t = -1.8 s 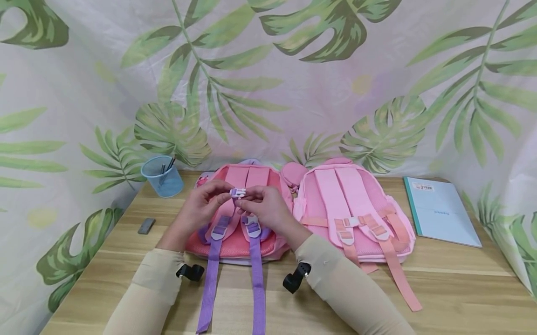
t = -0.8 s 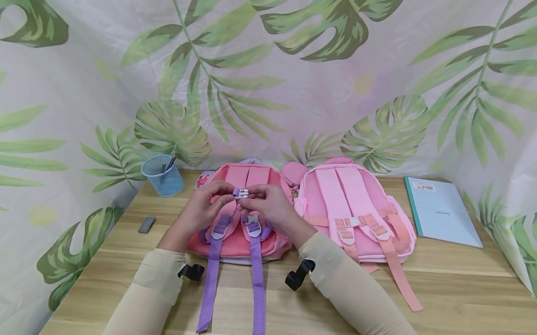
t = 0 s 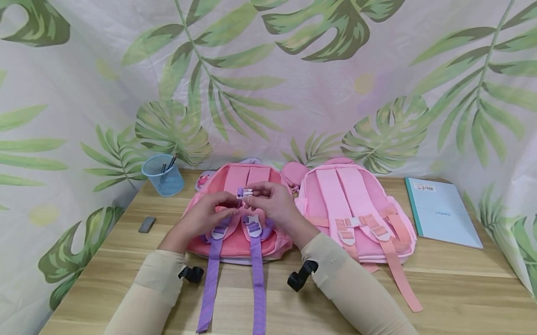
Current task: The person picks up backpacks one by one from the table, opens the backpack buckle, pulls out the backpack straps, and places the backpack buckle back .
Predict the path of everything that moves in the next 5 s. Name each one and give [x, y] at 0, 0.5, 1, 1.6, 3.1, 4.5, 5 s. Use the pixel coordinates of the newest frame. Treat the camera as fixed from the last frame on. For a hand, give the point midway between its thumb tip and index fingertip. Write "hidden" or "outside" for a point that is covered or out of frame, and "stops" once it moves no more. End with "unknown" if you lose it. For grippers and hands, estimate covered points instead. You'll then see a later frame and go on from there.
left hand: [232, 206] [232, 208] [230, 213] [230, 215] [230, 217] [231, 218] [236, 208]
right hand: [236, 193] [239, 194] [245, 193] [250, 192] [275, 219] [277, 219] [296, 216]

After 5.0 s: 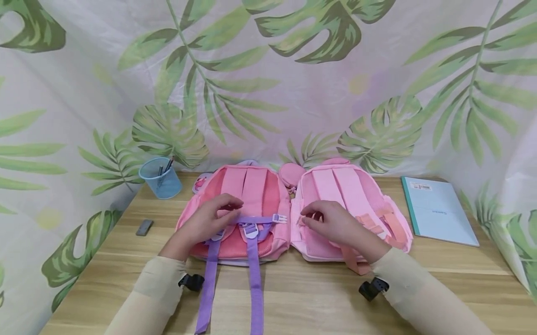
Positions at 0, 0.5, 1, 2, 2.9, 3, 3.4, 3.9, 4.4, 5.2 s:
left hand: [233, 209] [264, 208] [297, 216] [331, 223] stops
right hand: [292, 217] [322, 219] [346, 222] [342, 222] [344, 221] [345, 221] [347, 218] [345, 214] [353, 218] [354, 216]

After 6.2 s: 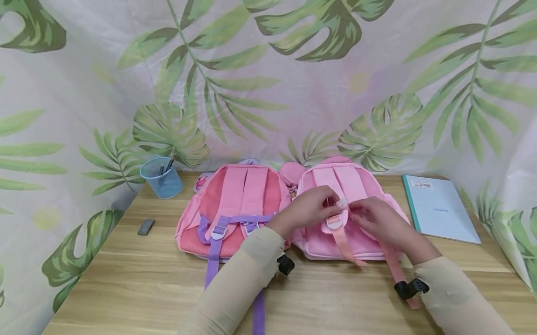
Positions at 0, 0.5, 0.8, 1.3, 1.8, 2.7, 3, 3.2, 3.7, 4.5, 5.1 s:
right hand: [337, 213] [339, 209] [343, 201] [342, 204] [338, 204] [331, 204] [332, 203] [338, 204] [341, 206] [333, 204] [334, 208]

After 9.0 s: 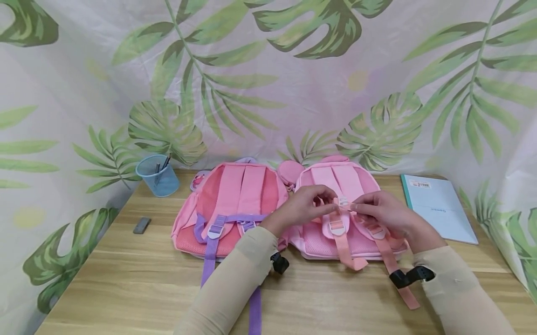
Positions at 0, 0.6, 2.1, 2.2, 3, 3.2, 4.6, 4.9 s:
left hand: [326, 204] [326, 204] [328, 209] [327, 211] [326, 215] [327, 216] [330, 201] [329, 201]

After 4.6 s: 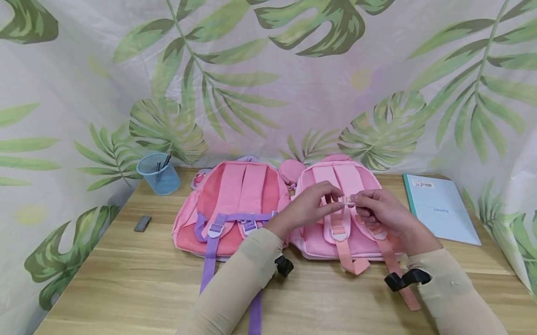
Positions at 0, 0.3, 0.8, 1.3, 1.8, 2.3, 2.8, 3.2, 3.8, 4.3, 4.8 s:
left hand: [332, 201] [330, 201] [331, 202] [331, 204] [331, 203] [331, 204] [333, 204] [334, 209] [333, 215] [332, 218] [333, 213]

